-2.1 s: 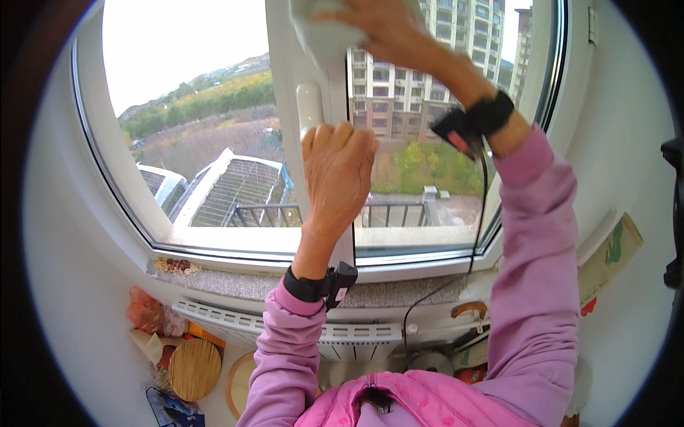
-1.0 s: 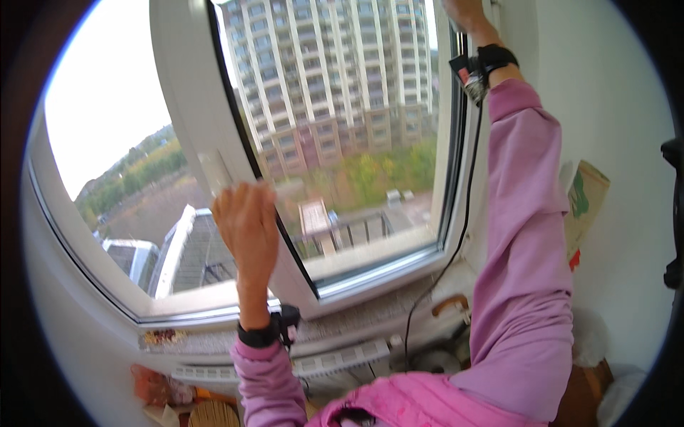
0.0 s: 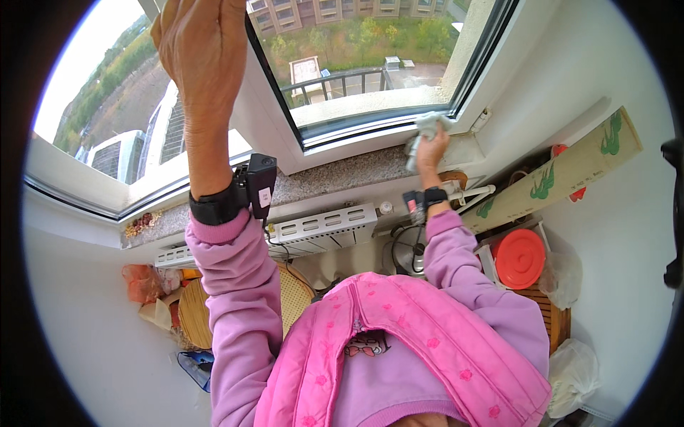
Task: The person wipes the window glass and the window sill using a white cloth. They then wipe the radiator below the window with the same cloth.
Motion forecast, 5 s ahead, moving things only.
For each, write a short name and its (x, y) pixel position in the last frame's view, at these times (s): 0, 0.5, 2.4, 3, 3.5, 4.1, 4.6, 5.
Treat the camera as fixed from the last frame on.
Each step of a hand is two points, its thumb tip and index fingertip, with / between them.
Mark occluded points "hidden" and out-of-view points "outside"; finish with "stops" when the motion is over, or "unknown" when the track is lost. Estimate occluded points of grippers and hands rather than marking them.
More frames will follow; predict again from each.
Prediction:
white cloth: (425, 132) (309, 159) hidden (356, 214) (314, 232) (334, 223) (287, 235) (310, 233)
white-framed window sash: (363, 53) (375, 62) (366, 42) (348, 73) stops
left hand: outside outside outside (230, 244)/(225, 233) (259, 319)/(259, 313) (286, 349)/(287, 343) (333, 365)/(331, 359) (335, 370)/(333, 364)
right hand: (423, 135)/(434, 120) (309, 164)/(318, 147) (305, 193)/(296, 181) (369, 214)/(356, 203) (328, 231)/(308, 226) (352, 220)/(325, 219) (299, 232)/(278, 235) (324, 231)/(300, 232)

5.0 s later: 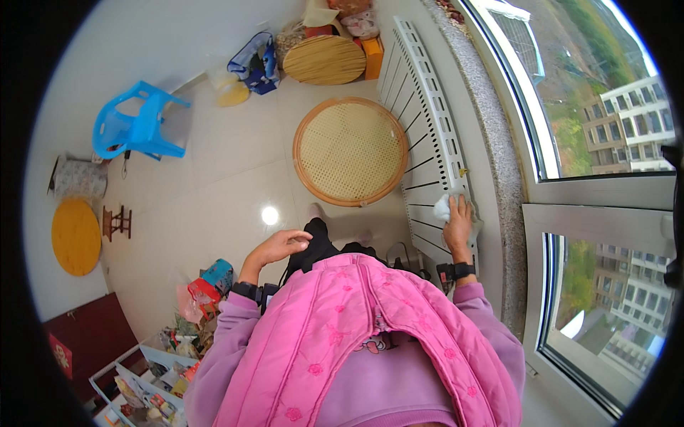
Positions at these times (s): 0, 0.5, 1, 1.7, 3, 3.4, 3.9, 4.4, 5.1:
white cloth: (449, 207) (436, 128) (443, 159) (410, 66) (402, 49) (416, 91) (434, 146) (439, 172) (427, 155)
left hand: (306, 245)/(310, 239) (269, 235)/(277, 229) (259, 230)/(268, 224) (296, 241)/(303, 236) (291, 254)/(296, 250) (287, 243)/(294, 238) (281, 231)/(289, 227) (279, 225)/(286, 222) (279, 221)/(288, 220)
right hand: (449, 221)/(451, 198) (436, 139)/(433, 119) (444, 172)/(444, 148) (410, 76)/(407, 61) (401, 57)/(395, 50) (420, 98)/(412, 88) (440, 155)/(431, 142) (445, 183)/(438, 168) (432, 163)/(425, 144)

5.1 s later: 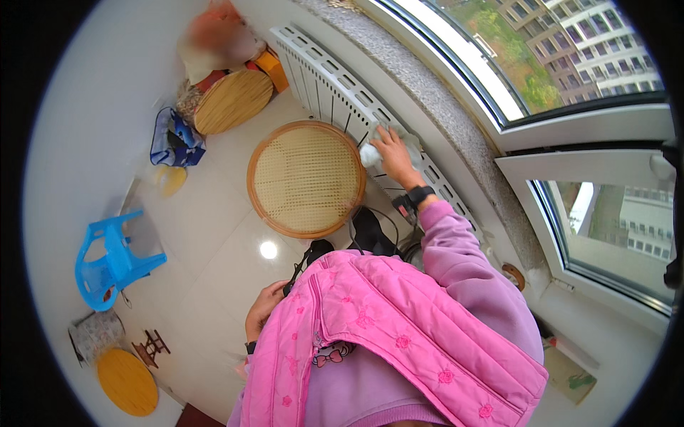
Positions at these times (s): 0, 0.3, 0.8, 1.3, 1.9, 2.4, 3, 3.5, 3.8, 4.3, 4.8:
white cloth: (378, 151) (427, 198) (468, 230) (405, 171) (422, 191) (374, 114) (384, 109) (444, 192) (464, 222) (460, 220) (443, 183)
left hand: (287, 292)/(293, 283) (283, 283)/(288, 277) (277, 279)/(284, 274) (278, 284)/(283, 278) (283, 290)/(287, 283) (294, 300)/(298, 290) (298, 302)/(301, 292) (282, 298)/(287, 290) (276, 294)/(281, 285) (276, 285)/(282, 277) (280, 290)/(285, 282)
right hand: (387, 155)/(371, 142) (432, 207)/(423, 189) (468, 236)/(476, 227) (408, 184)/(408, 160) (429, 201)/(417, 186) (359, 127)/(356, 120) (361, 127)/(363, 126) (426, 209)/(430, 208) (445, 236)/(447, 235) (463, 230)/(466, 214) (441, 197)/(452, 179)

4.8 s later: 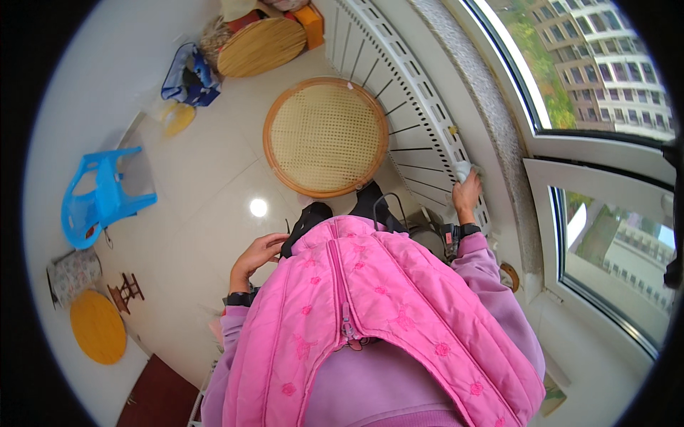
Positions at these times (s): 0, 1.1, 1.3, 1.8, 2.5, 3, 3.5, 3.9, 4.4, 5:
white cloth: (463, 171) (451, 127) (451, 126) (454, 124) (449, 126) (451, 146) (358, 156) (352, 119) (417, 53) outside
left hand: (283, 244)/(289, 237) (287, 268)/(293, 261) (282, 268)/(291, 265) (280, 258)/(286, 259) (280, 267)/(286, 261) (219, 251)/(227, 250) (183, 237)/(191, 237) (170, 211)/(178, 210) unknown
right hand: (458, 184)/(472, 169) (454, 144)/(461, 120) (456, 142)/(463, 120) (457, 136)/(462, 116) (452, 141)/(459, 119) (448, 145)/(453, 136) (351, 157)/(355, 154) (348, 118)/(355, 114) (411, 61)/(424, 52) (339, 5)/outside

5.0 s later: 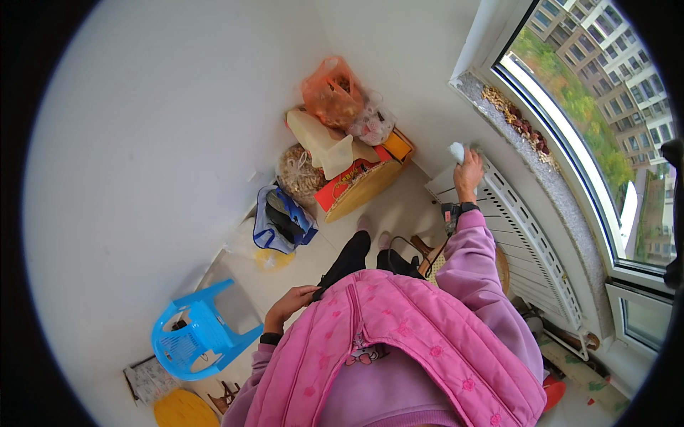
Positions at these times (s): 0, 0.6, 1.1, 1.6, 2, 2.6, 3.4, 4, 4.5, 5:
white cloth: (461, 154) (525, 215) (481, 173) (513, 204) (492, 184) (493, 182) (487, 175) (535, 251) (479, 197) (433, 155)
left hand: (316, 294)/(322, 290) (296, 250)/(304, 250) (302, 228)/(309, 231) (303, 221)/(310, 224) (310, 216)/(316, 222) (321, 210)/(325, 216) (347, 207)/(353, 210) (354, 206)/(359, 207) (346, 207)/(353, 205) (329, 213)/(335, 211)
right hand: (461, 166)/(464, 149) (522, 223)/(531, 214) (480, 188)/(487, 166) (508, 212)/(516, 205) (483, 193)/(500, 178) (479, 190)/(499, 176) (476, 190)/(491, 169) (529, 255)/(543, 252) (490, 199)/(500, 210) (446, 157)/(445, 155)

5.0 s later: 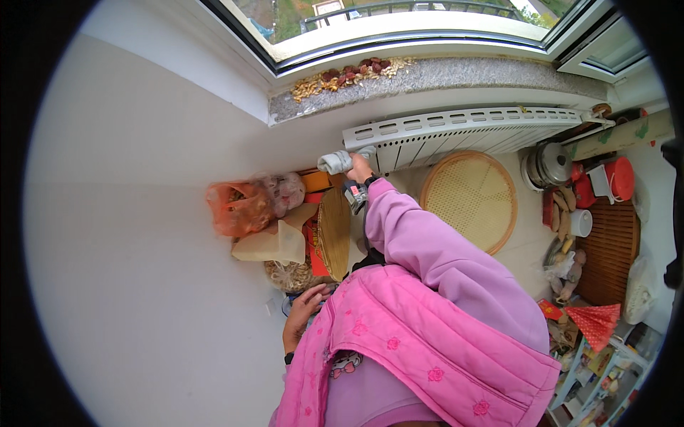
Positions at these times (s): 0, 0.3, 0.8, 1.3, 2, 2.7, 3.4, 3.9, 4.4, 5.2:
white cloth: (338, 161) (350, 145) (442, 128) (338, 148) (486, 113) (431, 118) (412, 150) (375, 154) (463, 143) (446, 153)
left hand: (320, 295)/(324, 286) (317, 290)/(321, 281) (318, 289)/(322, 280) (320, 291)/(323, 282) (320, 278)/(322, 268) (293, 212)/(298, 207) (292, 95)/(291, 99) (301, 109)/(293, 110) (315, 111)/(306, 108) (321, 108)/(313, 106)
right hand: (346, 151)/(345, 149) (355, 148)/(347, 144) (449, 119)/(450, 117) (342, 158)/(328, 145) (482, 126)/(481, 113) (430, 136)/(421, 119) (419, 141)/(427, 133) (385, 145)/(383, 145) (466, 137)/(465, 133) (451, 147)/(451, 142)

